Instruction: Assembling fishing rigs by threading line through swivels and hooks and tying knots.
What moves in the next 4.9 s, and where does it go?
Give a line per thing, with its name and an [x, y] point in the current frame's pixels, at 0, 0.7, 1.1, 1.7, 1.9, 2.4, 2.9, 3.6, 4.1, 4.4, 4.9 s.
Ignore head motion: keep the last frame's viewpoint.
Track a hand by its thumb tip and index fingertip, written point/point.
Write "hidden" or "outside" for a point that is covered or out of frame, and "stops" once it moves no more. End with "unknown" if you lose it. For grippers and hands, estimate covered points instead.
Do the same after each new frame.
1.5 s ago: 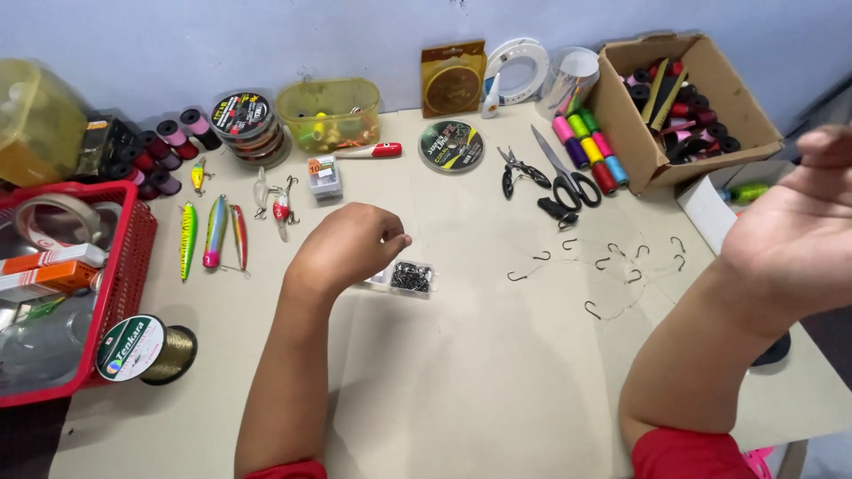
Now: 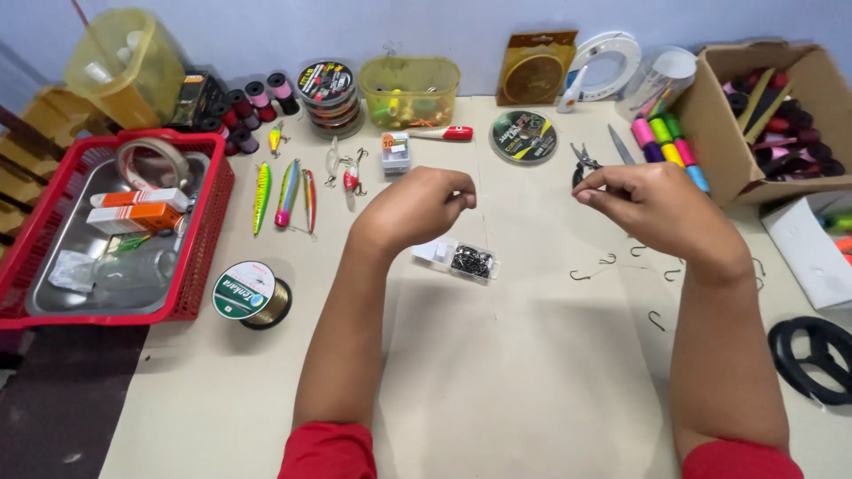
thin clear fishing line: [524, 196] [508, 165] [571, 176] [565, 172] [561, 170] [554, 156] [562, 160] [503, 166] [534, 178] [535, 185] [550, 185]
left hand: [454, 197]/[470, 209] [437, 144]/[442, 145] [465, 200]/[477, 165] [526, 184]/[533, 177] [495, 168]/[503, 164] [463, 140]/[464, 138] [477, 149]/[479, 149] [496, 167]/[499, 165] [511, 179]/[515, 176] [522, 184]/[528, 183] [548, 200]/[556, 161]
right hand: [581, 197]/[579, 199] [583, 191]/[569, 194] [588, 176]/[579, 177] [606, 173]/[597, 179] [635, 182]/[621, 186] [655, 184]/[641, 185] [653, 182]/[638, 180] [636, 149]/[632, 136] [554, 178]/[544, 165] [547, 188]/[539, 180] [552, 182]/[552, 171]

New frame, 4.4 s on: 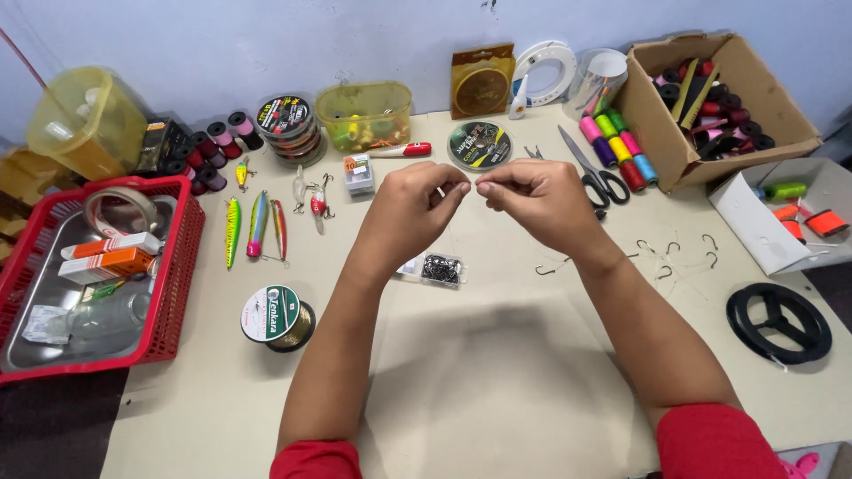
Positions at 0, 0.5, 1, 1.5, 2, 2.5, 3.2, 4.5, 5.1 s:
thin clear fishing line: [474, 186] [487, 185] [491, 199] [493, 199] [495, 205] [494, 204] [477, 192] [471, 189] [466, 191]
left hand: [461, 187]/[466, 185] [485, 198]/[488, 163] [491, 207]/[502, 197] [492, 209]/[492, 210] [494, 219]/[497, 212] [491, 216]/[493, 217] [477, 201]/[478, 205] [472, 195]/[474, 202] [468, 195]/[468, 168]
right hand: [486, 188]/[478, 181] [489, 182]/[489, 172] [489, 195]/[486, 186] [492, 197]/[489, 191] [491, 197]/[493, 194] [505, 178]/[493, 167] [479, 189]/[486, 161] [477, 185]/[476, 171] [469, 191]/[471, 189]

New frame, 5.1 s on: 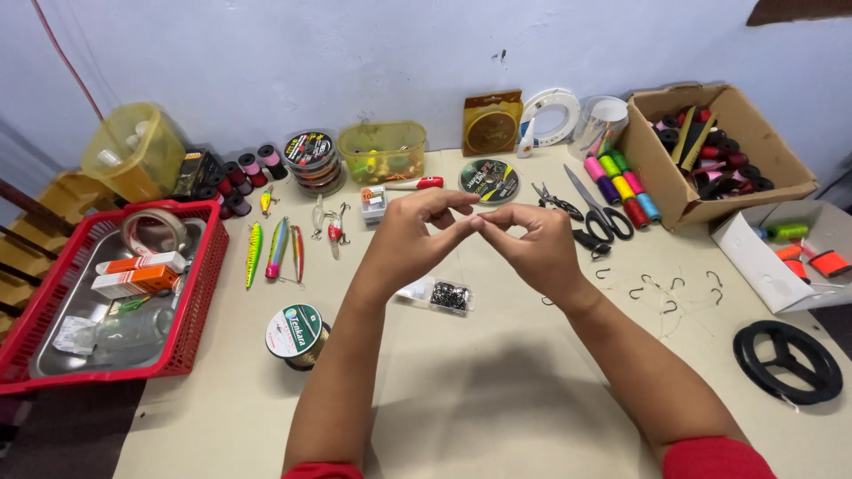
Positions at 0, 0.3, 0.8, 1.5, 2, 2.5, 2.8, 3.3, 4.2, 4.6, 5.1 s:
Tenkara fishing line spool: [297, 335] [297, 335] [297, 335] [297, 335] [297, 335] [306, 344] [290, 328] [258, 345] [244, 354] stops
thin clear fishing line: [475, 220] [479, 219] [479, 222] [475, 222] [480, 222] [495, 265] [523, 266] [563, 246] [549, 235] [541, 263] [549, 268]
left hand: [477, 223]/[477, 199] [475, 220]/[479, 209] [474, 222]/[479, 213] [470, 212]/[473, 212] [388, 333]/[382, 279] [326, 365]/[320, 313] [317, 367]/[310, 312] [293, 357]/[263, 312] [432, 273]/[431, 277] [456, 285]/[442, 287] [452, 279]/[446, 281]
right hand: [478, 220]/[480, 219] [480, 220]/[479, 224] [482, 220]/[482, 229] [477, 226]/[476, 217] [488, 218]/[486, 215] [499, 260]/[500, 259] [529, 264]/[530, 260] [569, 244]/[573, 240] [556, 230]/[559, 233] [556, 262]/[548, 264] [557, 267]/[555, 269]

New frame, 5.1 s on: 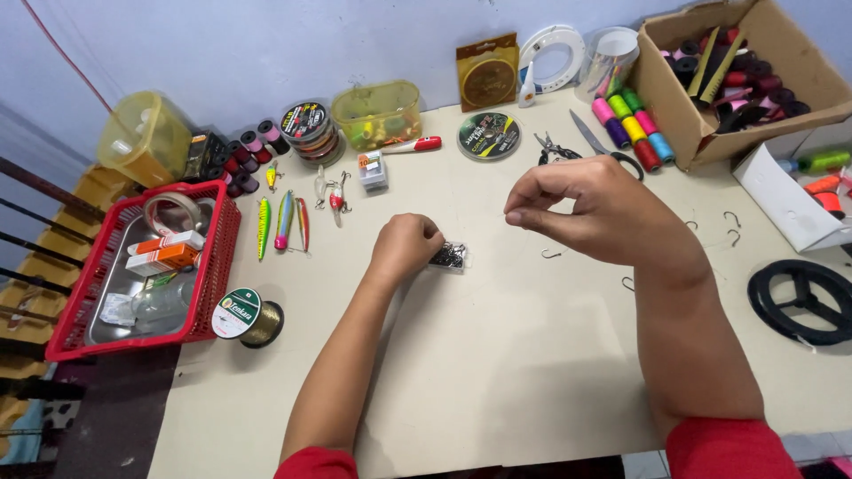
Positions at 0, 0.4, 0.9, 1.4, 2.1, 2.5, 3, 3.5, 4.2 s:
thin clear fishing line: [503, 217] [503, 214] [502, 215] [500, 217] [498, 215] [498, 213] [498, 211] [494, 211] [475, 213]
right hand: [512, 215]/[509, 217] [513, 214]/[510, 216] [510, 214]/[511, 217] [509, 214]/[510, 217] [506, 211]/[506, 215] [506, 211]/[506, 216] [506, 210]/[506, 215] [502, 209]/[502, 214] [481, 217]/[484, 212]

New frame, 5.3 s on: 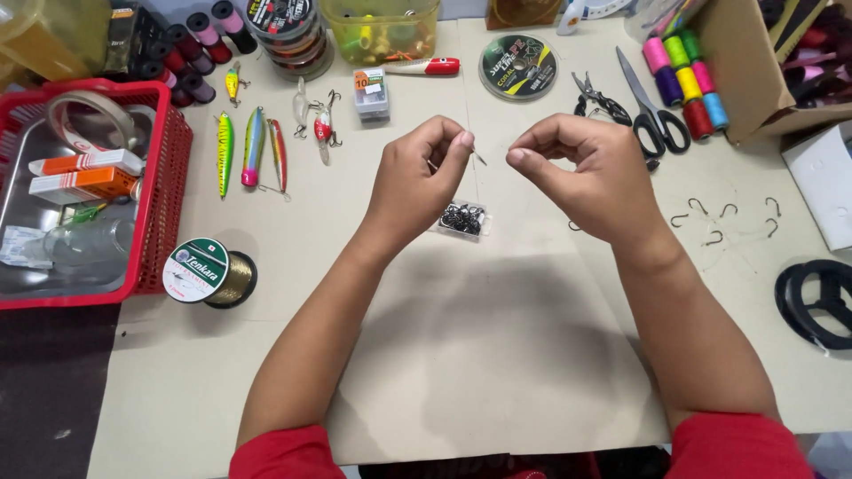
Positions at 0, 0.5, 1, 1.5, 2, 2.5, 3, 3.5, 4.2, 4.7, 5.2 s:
thin clear fishing line: [506, 156] [527, 117] [546, 123] [532, 163] [528, 171] [525, 153] [546, 142] [550, 143] [548, 142] [543, 136] [545, 133]
small black fishing hook: [478, 156] [524, 109] [500, 101] [520, 143] [517, 147] [525, 139] [532, 130] [539, 132] [544, 135] [538, 136] [537, 125]
left hand: [466, 139]/[469, 153] [519, 103]/[532, 102] [497, 112]/[499, 87] [520, 159]/[538, 146] [521, 160]/[529, 163] [517, 144]/[528, 152] [529, 147]/[524, 132] [537, 147]/[536, 125] [539, 151]/[539, 132] [528, 142]/[535, 124] [526, 133]/[524, 120]
right hand: [517, 152]/[515, 147] [532, 113]/[531, 108] [561, 120]/[563, 120] [537, 164]/[537, 163] [534, 171]/[534, 170] [535, 142]/[534, 147] [557, 134]/[560, 140] [555, 134]/[559, 139] [559, 130]/[559, 138] [551, 133]/[558, 123] [553, 132]/[553, 121]

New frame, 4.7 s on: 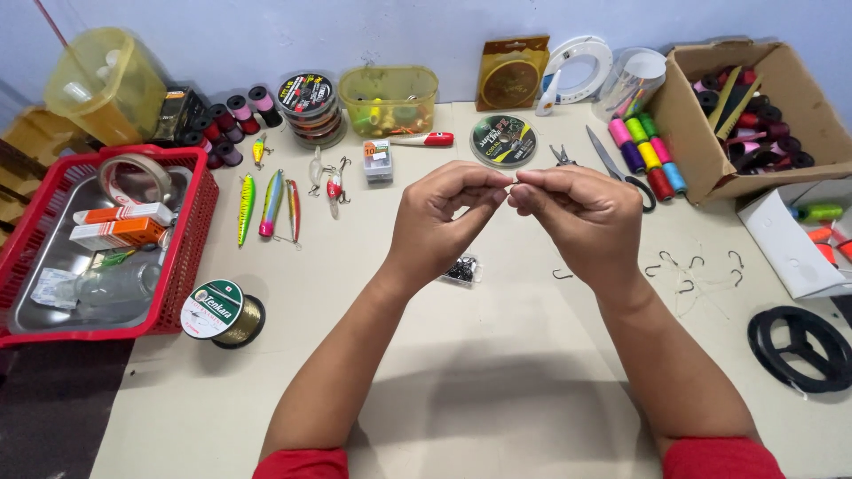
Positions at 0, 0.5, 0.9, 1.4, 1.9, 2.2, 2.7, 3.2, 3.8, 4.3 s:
small black fishing hook: [509, 189] [508, 181] [506, 178] [504, 175] [511, 185] [512, 184] [513, 185] [504, 188] [516, 202] [526, 193]
left hand: [502, 193]/[505, 180] [500, 187]/[498, 177] [501, 182]/[499, 179] [506, 185]/[501, 170] [510, 192]/[497, 144] [508, 192]/[495, 143] [508, 198]/[498, 144] [502, 202]/[496, 136] [512, 212]/[517, 174] [510, 209]/[518, 202]
right hand: [519, 187]/[523, 179] [521, 187]/[521, 179] [507, 189]/[506, 186] [526, 176]/[521, 169] [517, 181]/[520, 171] [522, 178]/[522, 169] [521, 182]/[520, 175] [509, 188]/[510, 175] [525, 184]/[518, 177] [541, 178]/[536, 169]

